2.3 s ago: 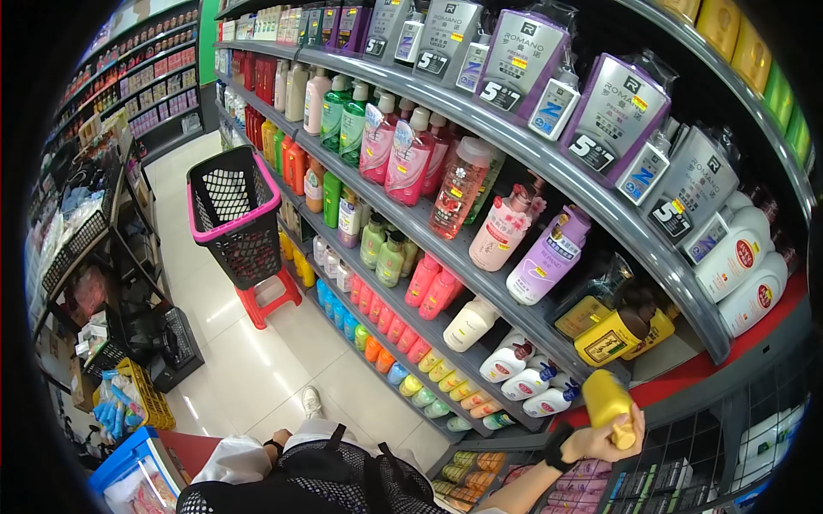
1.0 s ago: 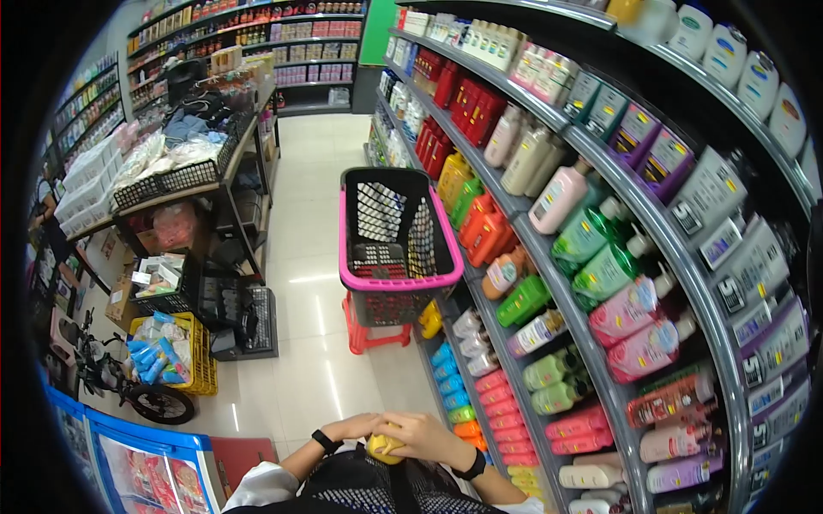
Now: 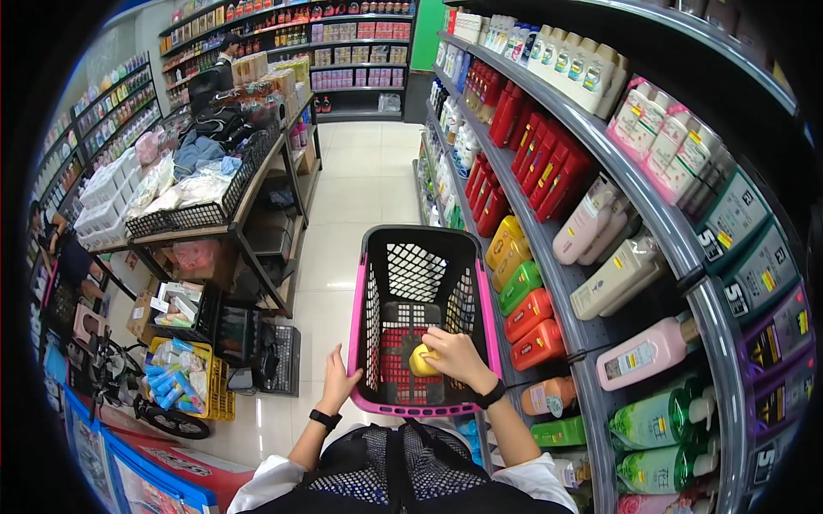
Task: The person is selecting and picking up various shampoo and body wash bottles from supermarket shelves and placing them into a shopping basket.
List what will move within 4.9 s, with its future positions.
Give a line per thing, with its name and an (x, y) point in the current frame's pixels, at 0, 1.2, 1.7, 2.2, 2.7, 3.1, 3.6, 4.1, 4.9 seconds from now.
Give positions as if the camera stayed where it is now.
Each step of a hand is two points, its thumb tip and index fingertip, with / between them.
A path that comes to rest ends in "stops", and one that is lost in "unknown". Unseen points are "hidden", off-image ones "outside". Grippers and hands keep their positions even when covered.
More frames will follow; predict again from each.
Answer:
plain yellow bottle: (423, 361) (434, 392) (439, 385) hidden hidden hidden hidden hidden hidden
left hand: (354, 364)/(340, 342) (361, 371)/(358, 356) (363, 368)/(358, 359) (367, 364)/(365, 355) (376, 357)/(376, 355) (382, 446)/(385, 446) (417, 495)/(421, 490) outside outside
right hand: (427, 353)/(430, 342) (437, 384)/(436, 384) (435, 374)/(434, 366) (449, 352)/(454, 340) (449, 479)/(455, 468) outside outside unknown

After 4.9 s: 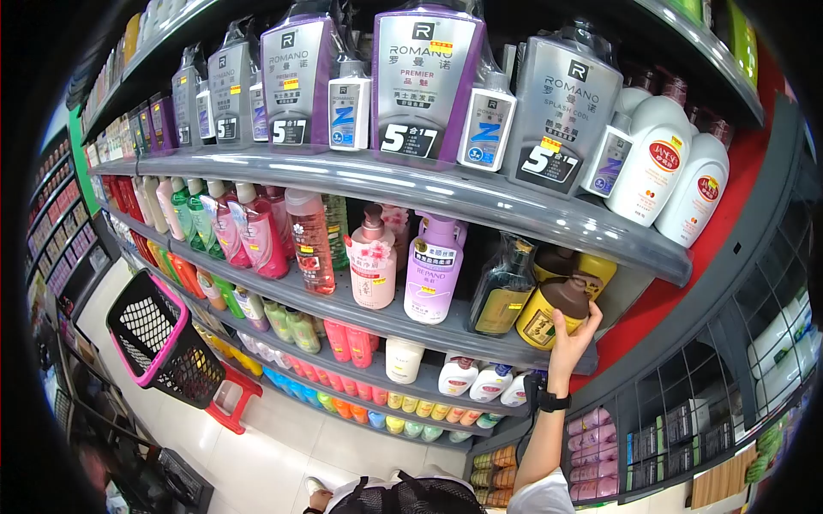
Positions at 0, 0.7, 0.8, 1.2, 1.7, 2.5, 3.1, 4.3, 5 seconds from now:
yellow bottle with brown pump top: (550, 312) (442, 401) (400, 418) (332, 473) (253, 480) (190, 474) (126, 362) (205, 377) hidden
left hand: (331, 490)/(331, 490) (345, 452)/(339, 437) (350, 453)/(337, 428) (329, 491)/(315, 472) (240, 498)/(232, 480) (174, 477)/(168, 458) (126, 377)/(115, 364) (135, 383)/(131, 383) (132, 381)/(132, 387)
right hand: (558, 308)/(584, 295) (444, 412)/(469, 368) (393, 425)/(409, 384) (313, 459)/(312, 423) (213, 463)/(213, 431) (151, 453)/(154, 445) (104, 347)/(106, 338) (185, 362)/(187, 363) (142, 362)/(140, 356)

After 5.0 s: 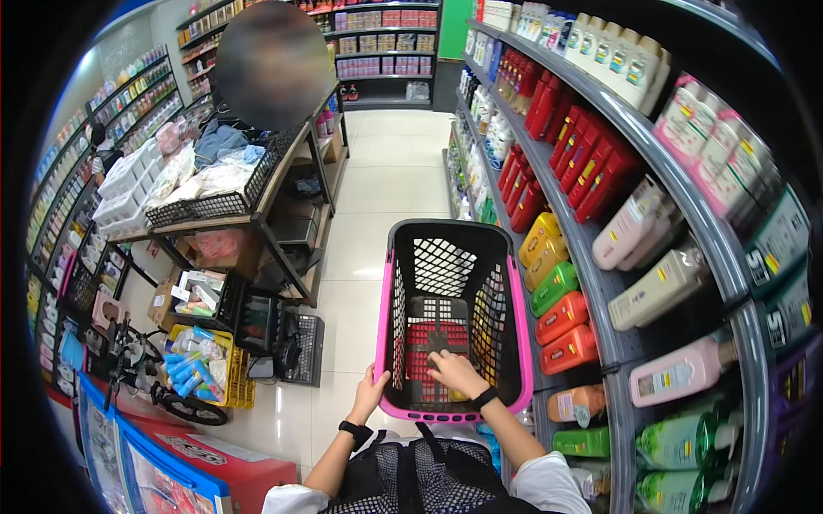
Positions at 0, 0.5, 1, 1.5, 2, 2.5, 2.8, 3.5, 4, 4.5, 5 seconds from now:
left hand: (386, 370)/(375, 359) (364, 474)/(371, 462) unknown
right hand: (429, 372)/(432, 358) (421, 471)/(429, 456) outside outside unknown

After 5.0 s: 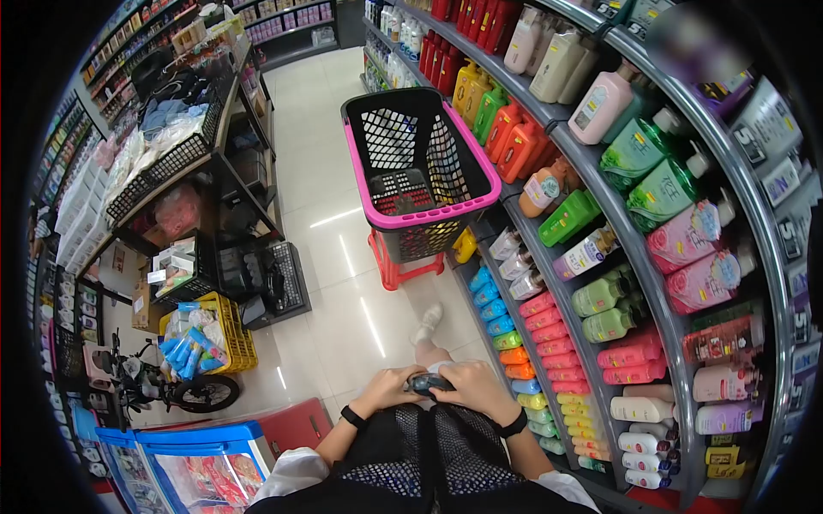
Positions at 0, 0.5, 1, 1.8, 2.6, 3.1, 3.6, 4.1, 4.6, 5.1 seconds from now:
dark pump bottle with gold label: (428, 384) (429, 178) (430, 158) (433, 201) (436, 163) (436, 163) hidden hidden hidden hidden
left hand: (422, 394)/(423, 369) (386, 222)/(381, 200) (373, 182)/(357, 162) (372, 179)/(358, 160) (375, 170)/(372, 194) (386, 158)/(382, 182) (385, 168)/(391, 176) (473, 334)/(467, 340) (510, 373)/(503, 373) (542, 374)/(538, 374)
right hand: (436, 387)/(446, 372) (436, 174)/(445, 167) (430, 154)/(429, 151) (437, 196)/(438, 196) (462, 164)/(462, 162) (438, 268)/(445, 268) (468, 323)/(477, 321) (492, 458)/(500, 456) (493, 479)/(498, 478) (603, 457)/(606, 451)

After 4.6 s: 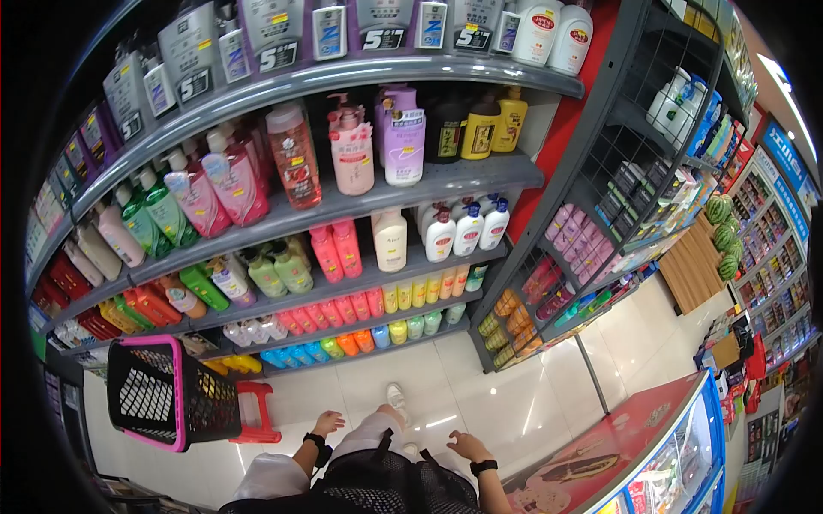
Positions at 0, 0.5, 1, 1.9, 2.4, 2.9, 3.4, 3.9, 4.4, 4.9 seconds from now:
lavender pump bottle: (404, 139) (404, 139) (404, 139) (436, 169) (507, 186) (428, 293) (448, 315) (459, 349) (466, 365) (411, 443)
left hand: (338, 408)/(341, 411) (354, 371)/(356, 372) (356, 388)/(355, 388) (394, 426)/(392, 430) (350, 346)/(351, 345) (397, 280)/(412, 275) (422, 307)/(437, 305) (422, 359)/(435, 339) (431, 370)/(442, 353) (366, 451)/(362, 426)
right hand: (446, 442)/(451, 433) (438, 339)/(436, 331) (421, 172)/(444, 143) (413, 181)/(433, 152) (482, 210)/(474, 147) (432, 292)/(419, 258) (446, 292)/(447, 282) (466, 340)/(456, 329) (462, 356)/(438, 333) (360, 416)/(358, 429)

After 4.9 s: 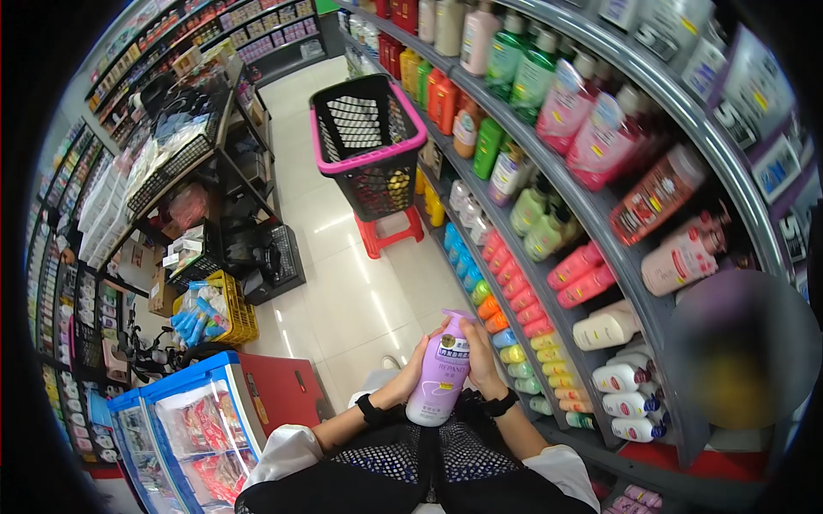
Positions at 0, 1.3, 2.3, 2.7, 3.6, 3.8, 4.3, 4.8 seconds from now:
lavender pump bottle: (440, 371) (245, 195) (327, 69) (370, 78) (421, 135) (425, 144) (426, 146) hidden
left hand: (426, 329)/(449, 321) (235, 200)/(257, 212) (327, 67)/(320, 75) (372, 75)/(366, 82) (423, 134)/(424, 139) (428, 139)/(429, 148) (429, 142)/(429, 153) (436, 127)/(440, 135)
right hand: (463, 318)/(446, 318) (250, 171)/(246, 178) (323, 77)/(335, 72) (372, 99)/(386, 94) (381, 140)/(397, 138) (383, 142)/(400, 141) (385, 150)/(403, 148) (383, 141)/(406, 148)

